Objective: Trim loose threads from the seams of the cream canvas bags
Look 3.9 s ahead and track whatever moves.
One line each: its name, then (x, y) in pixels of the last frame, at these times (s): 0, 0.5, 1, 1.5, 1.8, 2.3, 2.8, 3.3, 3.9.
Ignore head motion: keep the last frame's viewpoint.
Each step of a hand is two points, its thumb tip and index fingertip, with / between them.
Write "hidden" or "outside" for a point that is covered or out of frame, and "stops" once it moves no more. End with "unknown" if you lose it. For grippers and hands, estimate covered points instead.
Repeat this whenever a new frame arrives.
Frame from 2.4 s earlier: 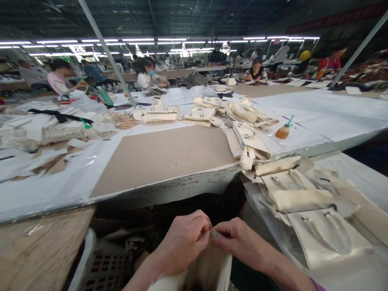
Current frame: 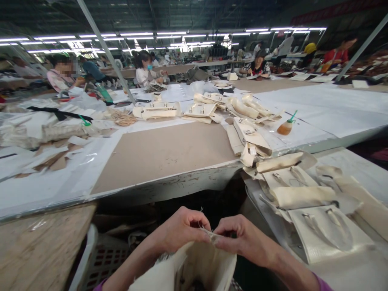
cream bag with open lined top: (197, 267) (203, 265) (201, 270) (203, 268) (198, 271) (199, 271) (195, 272) (197, 272) (191, 272)
left hand: (211, 240)/(211, 239) (209, 238)/(210, 242) (213, 245)/(210, 243) (208, 242)/(207, 246) (204, 246)/(208, 246) (199, 242)/(205, 249) (200, 242)/(205, 245) (200, 242)/(207, 248) (200, 234)/(203, 239)
right hand: (215, 243)/(214, 249) (217, 246)/(216, 250) (213, 248)/(216, 253) (212, 247)/(212, 253) (211, 249)/(212, 253) (212, 247)/(213, 253) (212, 248)/(211, 255) (212, 245)/(212, 253) (216, 219)/(212, 252)

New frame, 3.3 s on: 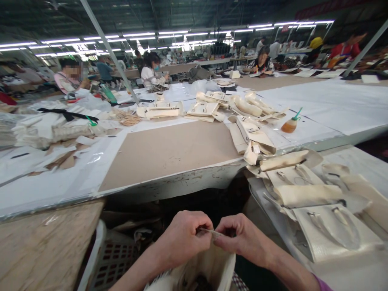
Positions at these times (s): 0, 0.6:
left hand: (205, 237)/(211, 243) (205, 229)/(208, 234)
right hand: (217, 241)/(216, 248) (221, 214)/(217, 247)

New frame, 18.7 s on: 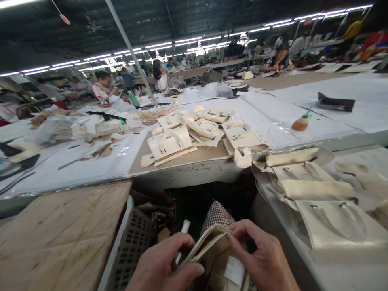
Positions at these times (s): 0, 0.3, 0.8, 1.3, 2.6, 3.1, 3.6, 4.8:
cream bag with open lined top: (215, 259) (219, 266) outside (213, 274) (223, 258) (226, 258) (225, 257) (219, 268)
left hand: (196, 262)/(197, 255) (200, 264)/(205, 249) outside (186, 268)/(187, 273) (210, 232)/(210, 246) (211, 233)/(208, 247) (212, 230)/(219, 233) (218, 228)/(212, 237)
right hand: (230, 236)/(232, 247) (230, 239)/(231, 248) (231, 247)/(234, 249) (229, 239)/(232, 249) (230, 236)/(230, 246) (230, 234)/(231, 243) (230, 232)/(230, 241) (228, 231)/(226, 223)

